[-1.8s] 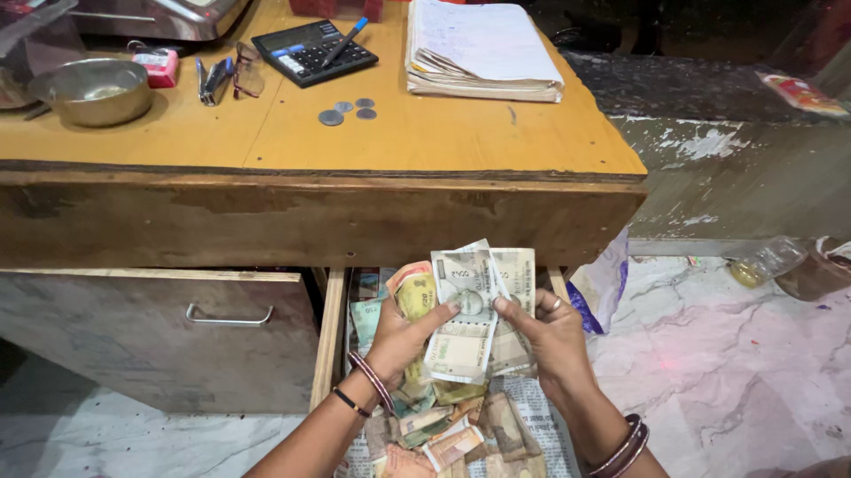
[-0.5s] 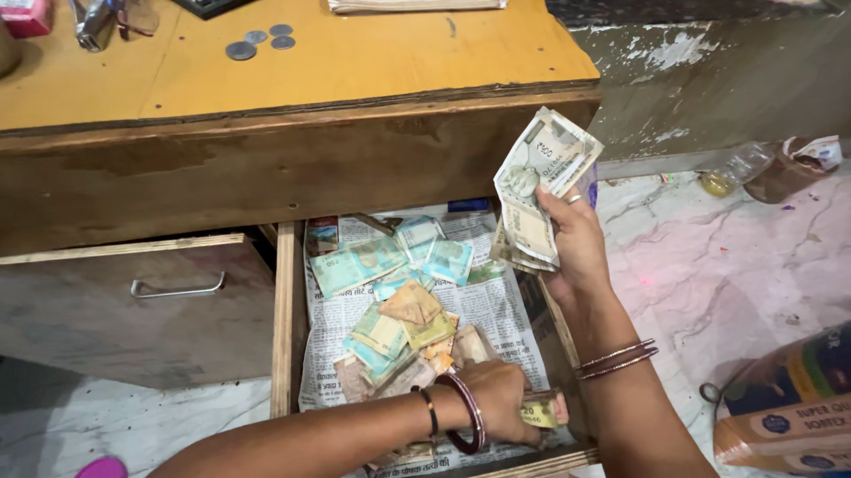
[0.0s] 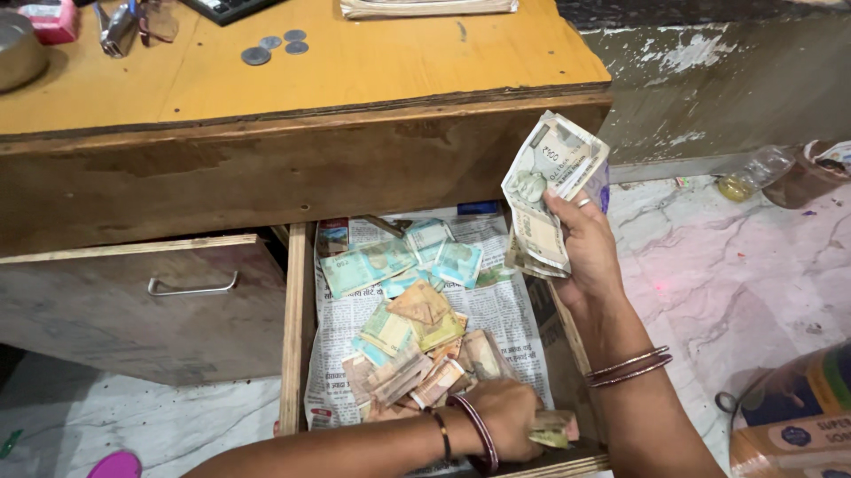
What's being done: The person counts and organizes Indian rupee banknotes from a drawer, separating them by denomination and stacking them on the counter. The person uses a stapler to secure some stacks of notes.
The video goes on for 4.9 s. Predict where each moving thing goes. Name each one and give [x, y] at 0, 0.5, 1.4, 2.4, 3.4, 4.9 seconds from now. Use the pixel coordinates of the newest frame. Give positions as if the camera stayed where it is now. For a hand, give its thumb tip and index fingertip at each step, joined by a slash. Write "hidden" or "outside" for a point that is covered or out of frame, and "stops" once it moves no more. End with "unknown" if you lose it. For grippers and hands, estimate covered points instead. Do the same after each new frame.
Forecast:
bunch of grey 500-rupee notes: [549, 193] [557, 194] [587, 190] [488, 324] hidden hidden
yellow 20-rupee stack with orange edge: [553, 429] [552, 433] [455, 322] [307, 279] [364, 298] [518, 220]
newspaper sheet: [472, 336] [472, 336] [469, 383] [443, 356] [466, 360] [466, 360]
loose pile of mixed banknotes: [416, 329] [416, 329] [384, 349] hidden [397, 353] [393, 351]
left hand: [530, 451]/[511, 429] [525, 438]/[522, 428] [474, 367]/[462, 325] [361, 293]/[344, 251] [387, 257]/[390, 267] [421, 356]/[395, 345]
right hand: [551, 192]/[539, 180] [562, 196]/[546, 188] [591, 194]/[583, 176] [500, 306]/[498, 276] [499, 258]/[489, 250] [501, 210]/[486, 208]

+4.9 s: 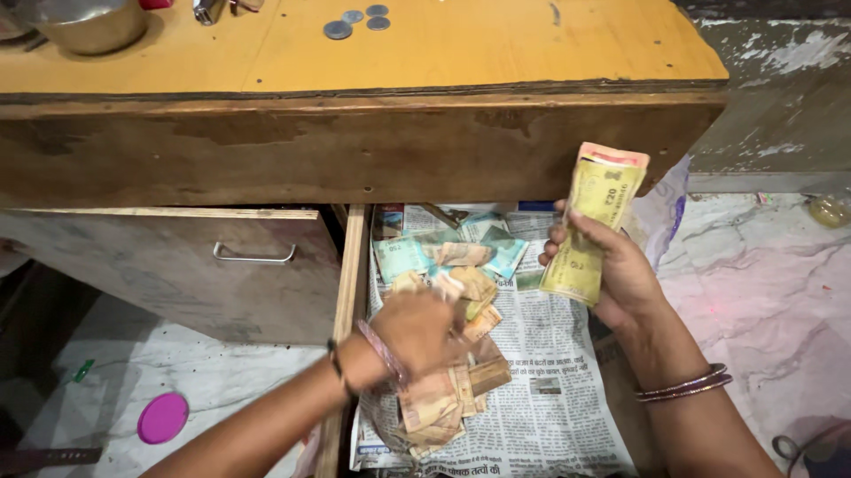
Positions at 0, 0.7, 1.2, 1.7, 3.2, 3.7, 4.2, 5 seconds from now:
yellow 20-rupee stack with orange edge: [593, 223] [591, 232] [586, 235] [560, 245] [501, 273] [500, 284] [477, 279] [585, 238]
single yellow 20-rupee note: hidden hidden [407, 288] [495, 271] [493, 276] hidden hidden hidden
left hand: [471, 354]/[444, 339] [457, 377]/[465, 340] [466, 309]/[460, 303] [476, 275]/[456, 268] [485, 238]/[473, 231] [489, 246]/[489, 230] [477, 230]/[491, 230] [451, 303]/[439, 265]
right hand: [576, 210]/[557, 208] [572, 219]/[559, 223] [567, 220]/[556, 223] [526, 248]/[532, 245] [498, 283]/[476, 275] [497, 299]/[482, 286] [490, 321]/[464, 307] [552, 231]/[552, 230]

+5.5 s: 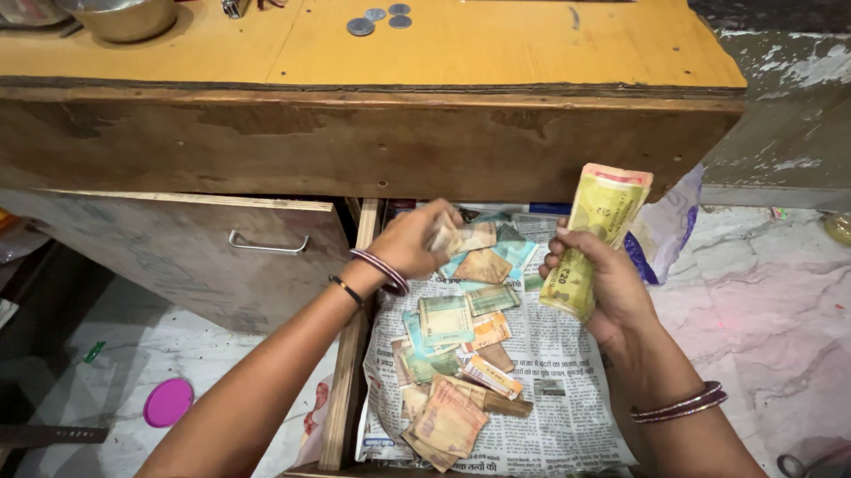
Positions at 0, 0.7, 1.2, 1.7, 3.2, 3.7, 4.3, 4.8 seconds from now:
yellow 20-rupee stack with orange edge: [594, 239] [603, 239] [503, 286] [491, 256] [523, 303] [583, 255] [503, 264] [523, 233]
newspaper sheet: [519, 356] [519, 356] [519, 356] [519, 356] [519, 356] [519, 356] [489, 371] [481, 361]
loose pile of mixed banknotes: [455, 339] [457, 340] [443, 349] [443, 349] [443, 349] [443, 349] [462, 388] hidden
left hand: [444, 258]/[452, 224] [467, 262]/[471, 230] [504, 242]/[523, 238] [467, 226]/[482, 213] [525, 281]/[540, 245] [439, 276]/[417, 280] [440, 309]/[442, 307] [456, 287]/[447, 296]
right hand: [562, 232]/[561, 230] [589, 223]/[571, 221] [496, 289]/[478, 301] [501, 276]/[501, 258] [520, 329]/[507, 304] [546, 255]/[560, 265] [474, 285]/[479, 286] [485, 272]/[490, 248]

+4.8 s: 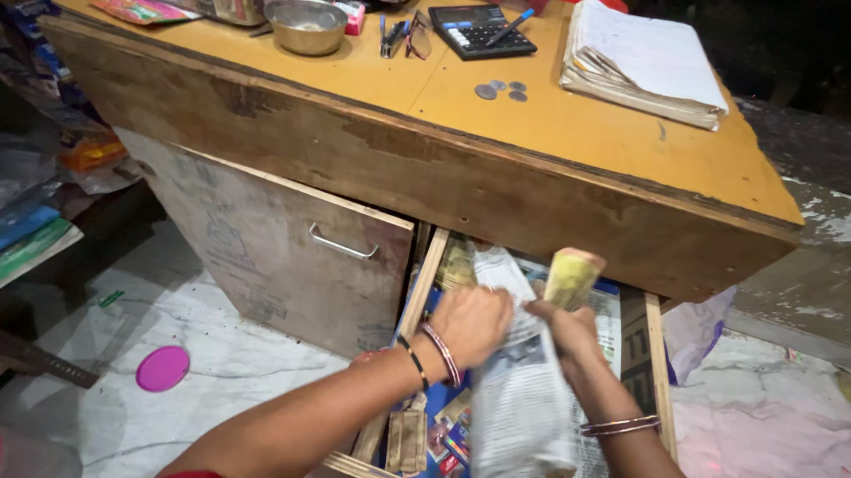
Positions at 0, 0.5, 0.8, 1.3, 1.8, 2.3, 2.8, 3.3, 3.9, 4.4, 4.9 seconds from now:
yellow 20-rupee stack with orange edge: [569, 281] [596, 279] [597, 280] [603, 281] [593, 280] [577, 316] [628, 287] [601, 288] [597, 290] [594, 292] [592, 297]
newspaper sheet: [521, 378] [539, 367] [543, 371] [545, 371] [538, 372] [565, 410] stops
worn yellow 20-rupee bundle: [459, 270] [460, 287] [461, 296] [462, 312] [480, 286] [541, 211] [573, 287] [538, 296] [521, 301] [528, 312] [523, 317]
left hand: [504, 311]/[491, 318] [466, 279]/[463, 268] [468, 284]/[467, 281] [469, 287]/[476, 278] [448, 276]/[449, 241] [508, 262]/[520, 227] [554, 377]/[546, 329] [526, 304]/[521, 264] [501, 305]/[523, 302] [512, 313]/[531, 310] [511, 315]/[526, 304]
right hand: [529, 306]/[535, 288] [548, 296]/[557, 288] [549, 297]/[558, 288] [556, 297]/[565, 288] [547, 300]/[552, 292] [574, 278]/[551, 290] [573, 298]/[579, 273] [548, 302]/[561, 275] [551, 300]/[557, 281] [550, 303]/[555, 287] [548, 303]/[551, 291]

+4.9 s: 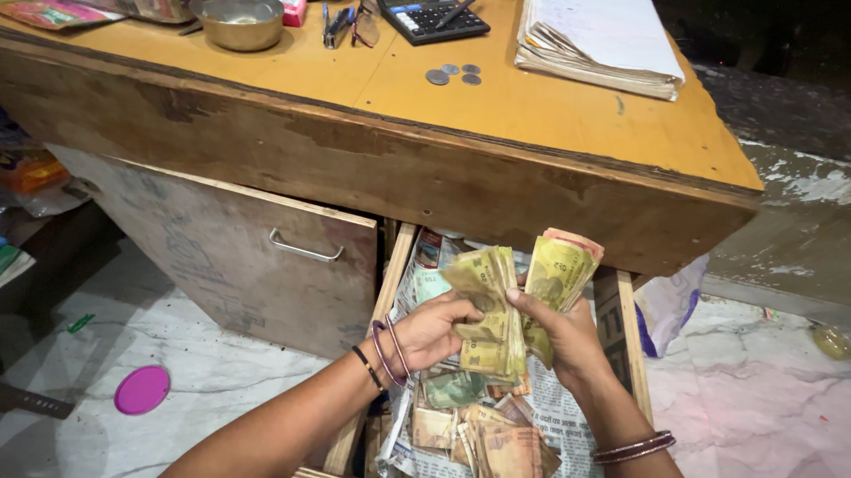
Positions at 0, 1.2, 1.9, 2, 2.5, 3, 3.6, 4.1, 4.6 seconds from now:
yellow 20-rupee stack with orange edge: [558, 285] [543, 291] [544, 292] [548, 288] [541, 301] [566, 295] [533, 298] [538, 299] [598, 261]
worn yellow 20-rupee bundle: [489, 312] [476, 302] [479, 304] [477, 306] [472, 299] [472, 303] [478, 308] [467, 295] [448, 300]
left hand: [479, 311]/[495, 298] [461, 288]/[479, 277] [459, 297]/[479, 288] [458, 296]/[476, 288] [461, 294]/[473, 281] [464, 295]/[472, 282] [472, 304]/[480, 286] [456, 294]/[483, 291] [442, 295]/[453, 287]
right hand: [514, 296]/[518, 282] [502, 303]/[503, 285] [508, 300]/[507, 281] [508, 300]/[511, 280] [535, 276]/[512, 282] [546, 281]/[536, 281] [502, 302]/[499, 287] [519, 291]/[508, 290] [590, 262]/[590, 249]

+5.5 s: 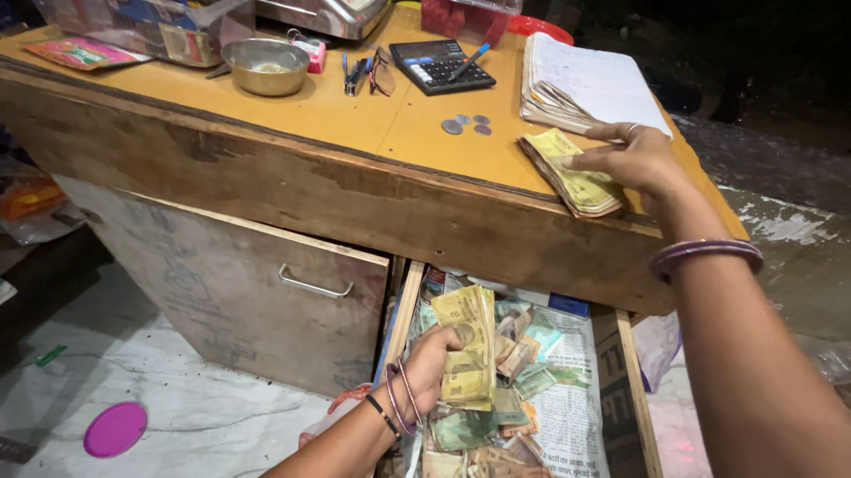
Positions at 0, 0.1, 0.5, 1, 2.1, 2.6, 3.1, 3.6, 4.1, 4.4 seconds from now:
worn yellow 20-rupee bundle: [467, 347] [467, 346] [470, 339] [503, 346] [485, 342] [488, 347] [490, 347] [453, 341] [443, 351] [451, 357]
thin bunch of yellow 20-rupee notes: hidden hidden hidden hidden hidden hidden hidden [505, 341] [554, 330] [549, 340]
left hand: [459, 342]/[472, 332] [460, 342]/[471, 331] [462, 338]/[475, 318] [487, 372]/[459, 293] [491, 348]/[482, 323] [472, 338]/[480, 338] [477, 338]/[486, 339] [453, 319]/[468, 321] [441, 304]/[457, 307] [445, 321]/[478, 324]
right hand: [567, 164]/[588, 138] [582, 156]/[610, 121] [498, 323]/[498, 304] [505, 327]/[476, 331] [467, 376]/[468, 349] [487, 344]/[472, 339] [487, 350]/[474, 343] [507, 340]/[491, 341] [550, 334]/[541, 319] [548, 346]/[540, 328]

